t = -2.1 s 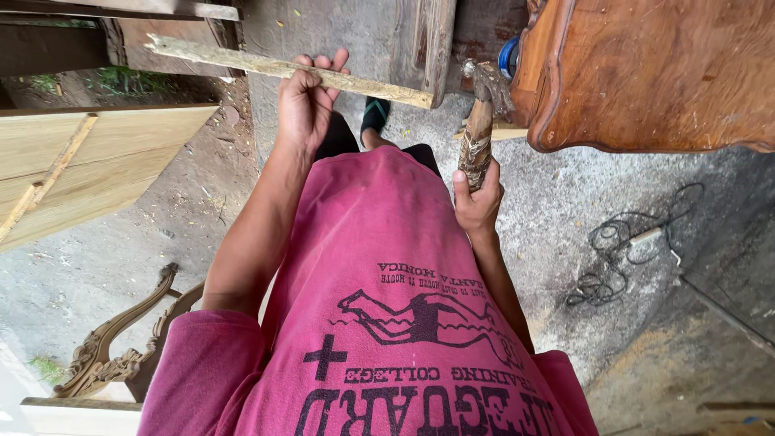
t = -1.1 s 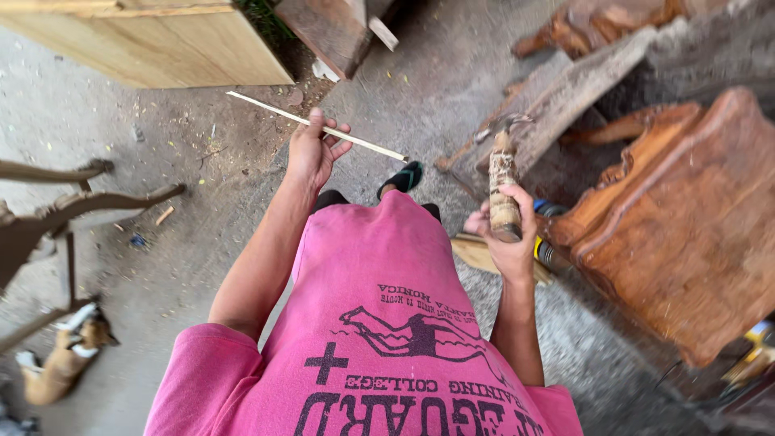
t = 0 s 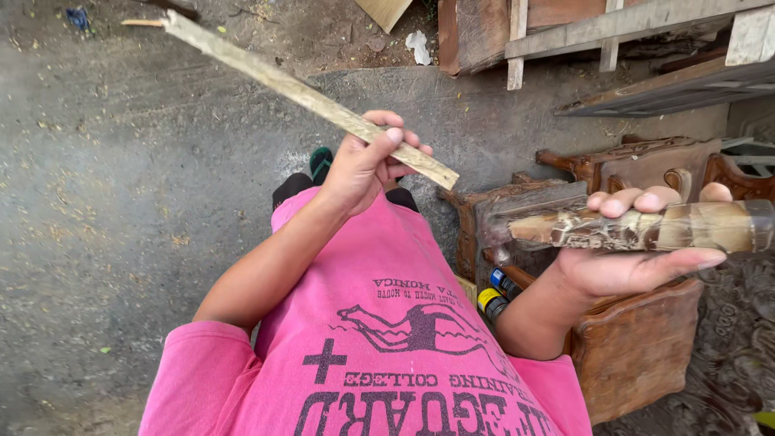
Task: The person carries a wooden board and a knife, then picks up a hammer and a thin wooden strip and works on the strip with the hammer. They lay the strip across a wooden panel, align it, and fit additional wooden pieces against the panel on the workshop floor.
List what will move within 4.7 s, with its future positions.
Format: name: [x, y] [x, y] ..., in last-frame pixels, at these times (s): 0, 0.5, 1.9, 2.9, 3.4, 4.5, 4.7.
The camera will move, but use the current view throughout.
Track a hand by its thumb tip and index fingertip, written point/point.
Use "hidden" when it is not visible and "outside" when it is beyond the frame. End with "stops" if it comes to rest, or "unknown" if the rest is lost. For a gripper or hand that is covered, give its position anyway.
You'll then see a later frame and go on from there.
thin wooden strip: [310, 99] [241, 146] [229, 201] [245, 253] [246, 256] [238, 230] [244, 229]
claw hammer with wooden handle: [605, 229] [540, 242] [540, 268] [552, 284] [554, 257] [526, 284] [527, 288]
left hand: [394, 131]/[397, 115] [399, 174]/[397, 164] [390, 210]/[397, 191] [385, 250]/[385, 245] [382, 260]/[381, 258] [385, 219]/[389, 212] [389, 233]/[395, 217]
right hand: [715, 262]/[714, 193] [628, 296]/[619, 204] [619, 338]/[612, 237] [647, 356]/[602, 264] [662, 283]/[592, 225] [592, 380]/[586, 272] [583, 385]/[588, 280]

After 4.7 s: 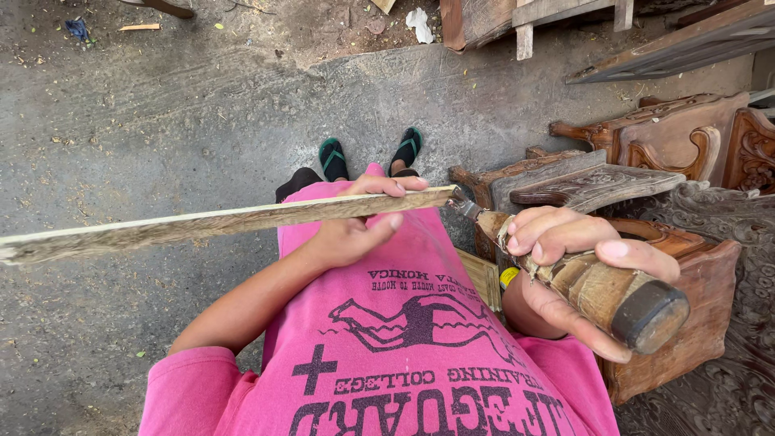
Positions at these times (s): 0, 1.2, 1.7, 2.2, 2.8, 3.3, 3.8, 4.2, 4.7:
thin wooden strip: [242, 220] [270, 275] [280, 227] [104, 181] outside outside outside outside outside
claw hammer with wooden handle: [555, 260] [522, 255] [467, 213] [444, 97] outside outside outside outside outside
left hand: [397, 214]/[402, 196] [416, 195]/[411, 181] [408, 172]/[413, 163] [228, 137]/[214, 115] outside outside outside outside outside
right hand: [628, 364]/[626, 245] [507, 343]/[606, 267] [438, 248]/[510, 185] [428, 89]/[467, 32] outside outside outside outside outside

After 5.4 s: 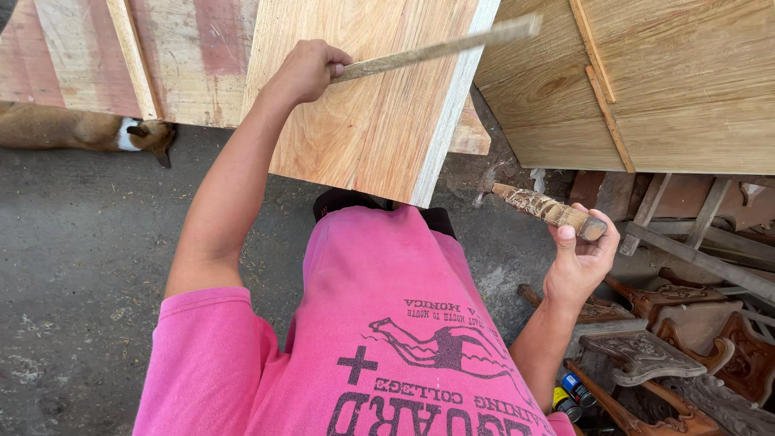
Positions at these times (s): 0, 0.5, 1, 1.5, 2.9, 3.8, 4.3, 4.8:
thin wooden strip: [418, 56] [418, 88] [415, 98] [406, 97] [377, 94] [382, 94] stops
claw hammer with wooden handle: [538, 206] [541, 216] [541, 221] [544, 222] [595, 90] [412, 64] [358, 66] [363, 68]
left hand: [341, 69]/[348, 63] [346, 64]/[362, 70] [352, 68]/[366, 74] [371, 69]/[376, 67] [393, 103]/[391, 97] [365, 92]/[351, 78] stops
right hand: [564, 224]/[592, 212] [569, 233]/[596, 222] [567, 241]/[595, 230] [571, 240]/[598, 228] [585, 147]/[569, 117] [435, 105]/[433, 68] [386, 94]/[385, 66] [389, 91]/[391, 60]

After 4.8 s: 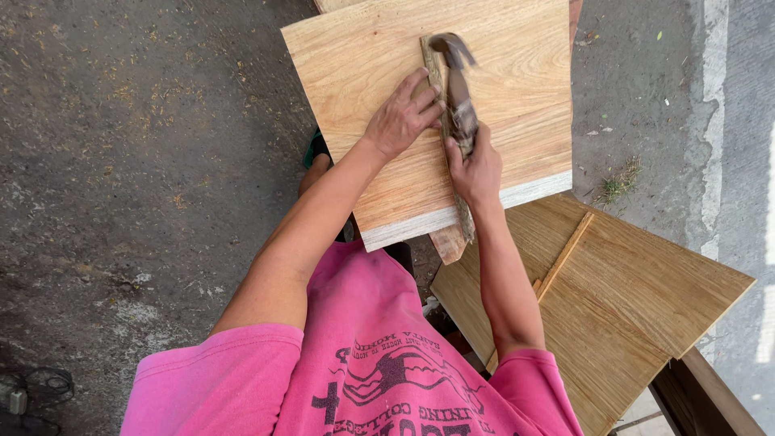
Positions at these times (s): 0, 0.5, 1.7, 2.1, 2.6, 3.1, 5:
thin wooden strip: [448, 139] [448, 138] [448, 136] [449, 138] [446, 130] [449, 139] [433, 171]
claw hammer with wooden handle: [460, 103] [481, 106] [498, 47] [510, 72] [480, 130] [461, 214] [365, 87]
left hand: [437, 121]/[440, 103] [438, 121]/[442, 103] [443, 130]/[443, 113] [443, 130]/[443, 115] [441, 126]/[443, 108] [427, 107]/[424, 108] [407, 141]/[430, 121]
right hand: [455, 140]/[480, 124] [463, 145]/[485, 129] [549, 22]/[514, 18] [547, 78]/[546, 47] [458, 174]/[468, 171] [420, 241]/[438, 231] [311, 75]/[312, 100]

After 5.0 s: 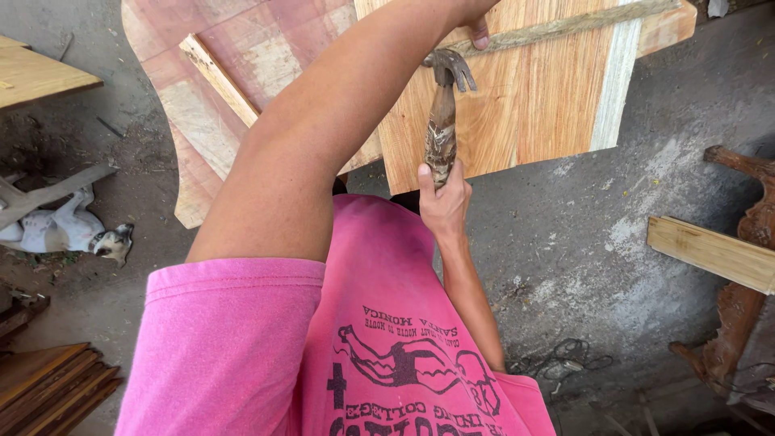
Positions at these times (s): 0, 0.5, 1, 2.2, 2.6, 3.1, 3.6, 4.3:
claw hammer with wooden handle: [442, 121] [464, 138] [470, 175] [480, 144] [405, 133] [451, 150] stops
square wooden panel with pale edge: [503, 67] [503, 67] [503, 67] [503, 67] [503, 67] [503, 67] [515, 16] [506, 31]
left hand: [494, 61]/[476, 21] [495, 58]/[476, 20] [492, 45]/[476, 4] [418, 129]/[399, 98] [380, 176]/[362, 159] [414, 187]/[415, 191] [552, 146]/[530, 134] [555, 131]/[531, 118]
right hand: [423, 169]/[440, 167] [432, 179]/[454, 169] [442, 210]/[460, 202] [477, 184]/[502, 148] [443, 177]/[451, 140] [696, 46]/[705, 28] outside outside

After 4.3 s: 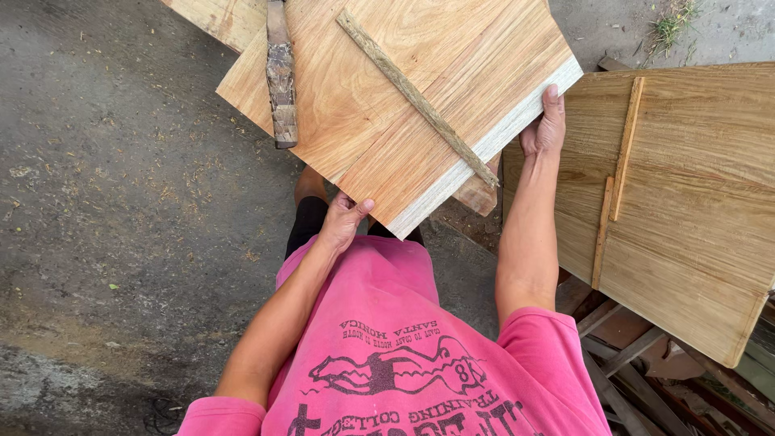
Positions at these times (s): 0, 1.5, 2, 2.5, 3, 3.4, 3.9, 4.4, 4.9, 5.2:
square wooden panel with pale edge: [400, 79] [427, 79] [435, 79] [416, 92] [390, 75] [397, 70] [390, 70] [383, 65] [391, 62] [391, 62]
left hand: [374, 198]/[371, 178] [430, 184]/[425, 160] [421, 186]/[418, 159] [357, 189]/[345, 187] [444, 63]/[448, 18] [308, 183]/[292, 176] [360, 194]/[317, 184] [445, 60]/outside [400, 75]/[461, 6] [397, 80]/[458, 16]
right hand: [557, 73]/[549, 55] [510, 155]/[547, 126] [500, 155]/[535, 126] [539, 135]/[557, 113] [530, 108]/[545, 92] [531, 69]/[563, 34] [526, 53]/[564, 20] [505, 56]/[550, 23] [639, 44]/[644, 31] [514, 34]/[528, 14]

